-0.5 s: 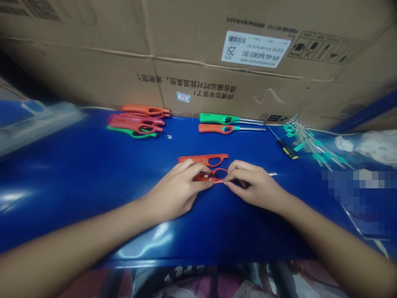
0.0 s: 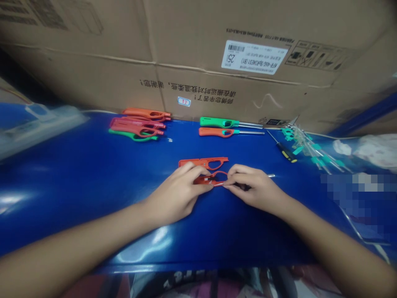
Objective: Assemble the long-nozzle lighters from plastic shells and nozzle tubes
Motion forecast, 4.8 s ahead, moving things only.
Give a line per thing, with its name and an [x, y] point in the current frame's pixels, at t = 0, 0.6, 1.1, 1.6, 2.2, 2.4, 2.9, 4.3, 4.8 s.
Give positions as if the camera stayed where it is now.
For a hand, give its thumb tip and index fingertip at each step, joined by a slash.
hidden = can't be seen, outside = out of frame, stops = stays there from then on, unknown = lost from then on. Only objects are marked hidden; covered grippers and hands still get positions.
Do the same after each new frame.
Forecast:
metal nozzle tube with green fitting: [272, 175] [270, 174] [268, 172] [269, 173] [268, 171] [267, 171] [268, 170] [261, 188] [261, 188]
right hand: [228, 185]/[225, 189] [228, 184]/[225, 188] [227, 184]/[223, 187] [228, 183]/[225, 187] [230, 183]/[226, 186] [230, 183]/[226, 187] [229, 182]/[227, 186] [277, 143]/[274, 137] [293, 150]/[291, 142]

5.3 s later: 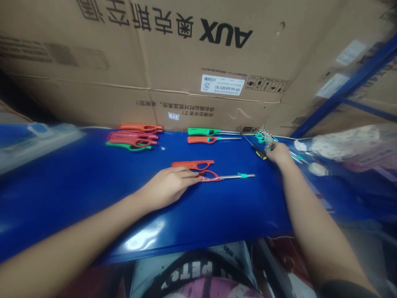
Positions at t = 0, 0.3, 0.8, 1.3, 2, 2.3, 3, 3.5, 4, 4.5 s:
metal nozzle tube with green fitting: [238, 176] [238, 176] [238, 176] [238, 176] [238, 176] [238, 176] [238, 176] [238, 176] [238, 176] [247, 169]
green plastic trigger: hidden [252, 145] [227, 156] [226, 159] [223, 164] [219, 161] [210, 174] [208, 177] stops
left hand: [190, 184]/[205, 181] [193, 184]/[196, 183] [195, 186]/[203, 178] [195, 184]/[205, 181] stops

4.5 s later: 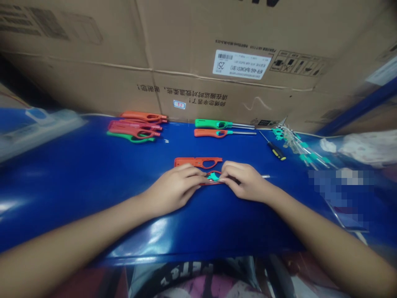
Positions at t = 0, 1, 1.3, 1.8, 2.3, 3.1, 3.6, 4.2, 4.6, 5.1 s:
metal nozzle tube with green fitting: [266, 176] [262, 171] [261, 171] [262, 171] [267, 175] hidden hidden [260, 184] stops
left hand: [201, 186]/[212, 183] [200, 184]/[209, 175] [200, 185]/[208, 175] [200, 184]/[210, 175] [201, 186]/[217, 176] [197, 188]/[218, 184] [197, 190]/[218, 184] stops
right hand: [222, 178]/[224, 183] [222, 178]/[221, 183] [223, 178]/[221, 183] [222, 178]/[220, 184] [221, 182]/[220, 185] [225, 186]/[227, 183] [228, 183]/[230, 182] [280, 147]/[280, 141] [278, 144]/[282, 144] [275, 141]/[274, 136]

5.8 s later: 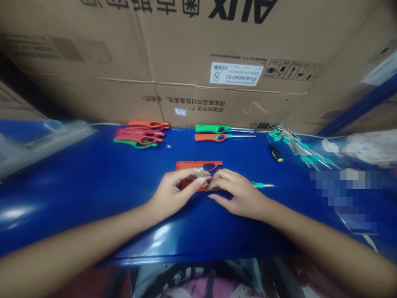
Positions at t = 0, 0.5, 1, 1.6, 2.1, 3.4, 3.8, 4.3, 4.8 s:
clear gas tank with valve: [196, 174] [198, 181] [198, 173] [201, 181] [203, 183] stops
left hand: [205, 182]/[208, 181] [206, 186]/[205, 180] [199, 174]/[205, 176] [203, 183]/[210, 183] [203, 186]/[211, 184] [205, 189]/[212, 185] [205, 188]/[212, 185] stops
right hand: [211, 196]/[209, 192] [216, 189]/[214, 189] [215, 183]/[216, 184] [216, 183]/[218, 187] [216, 185]/[217, 188] [216, 185]/[215, 189] [215, 184]/[215, 188] [214, 182]/[215, 185] [214, 181]/[215, 186]

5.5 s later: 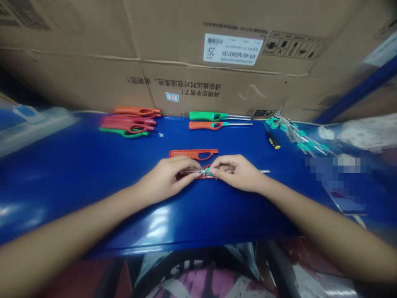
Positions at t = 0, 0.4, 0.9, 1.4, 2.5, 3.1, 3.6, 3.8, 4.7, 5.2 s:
left hand: [198, 175]/[202, 170] [192, 173]/[196, 172] [190, 172]/[193, 170] [188, 175]/[190, 173] [197, 182]/[208, 175] [197, 182]/[208, 177] [196, 181]/[210, 174] [190, 170]/[199, 168] [189, 172]/[193, 171] [187, 172]/[193, 170]
right hand: [208, 174]/[212, 174] [212, 166]/[212, 169] [218, 170]/[215, 172] [217, 174]/[215, 174] [219, 173]/[216, 176] [222, 169]/[219, 172] [221, 172]/[221, 175] [223, 167]/[221, 169] [212, 188]/[197, 172] [210, 193]/[196, 177]

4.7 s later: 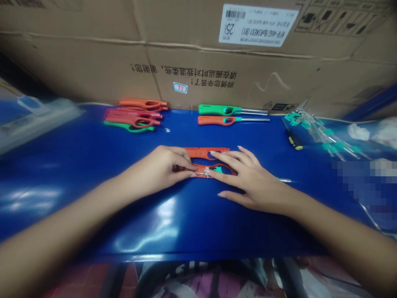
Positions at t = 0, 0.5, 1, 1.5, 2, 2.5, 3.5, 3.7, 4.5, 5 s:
orange lighter shell base half: [204, 172] [205, 172] [209, 173] [209, 173] [209, 173] [211, 176] [209, 176] [209, 176] [213, 173] [215, 175]
orange lighter shell cover half: [202, 153] [202, 153] [202, 153] [204, 153] [215, 160] [212, 169] [209, 170] [209, 170] [213, 168] [215, 169]
metal nozzle tube with green fitting: [284, 180] [284, 180] [284, 180] [284, 180] hidden hidden [289, 179] [287, 179] [288, 171] [292, 165]
left hand: [198, 174]/[202, 173] [196, 174]/[202, 172] [194, 164]/[197, 158] [184, 155]/[192, 149] [200, 165]/[206, 156] [197, 175]/[201, 164] [192, 176]/[196, 168] [193, 177]/[195, 170] [197, 174]/[197, 170] [204, 177]/[197, 179]
right hand: [222, 193]/[207, 174] [221, 199]/[205, 180] [237, 172]/[228, 164] [245, 161]/[229, 153] [235, 168]/[228, 147] [227, 179]/[225, 166] [224, 178]/[218, 165] [224, 178]/[217, 164] [230, 173]/[222, 165] [229, 175]/[225, 163]

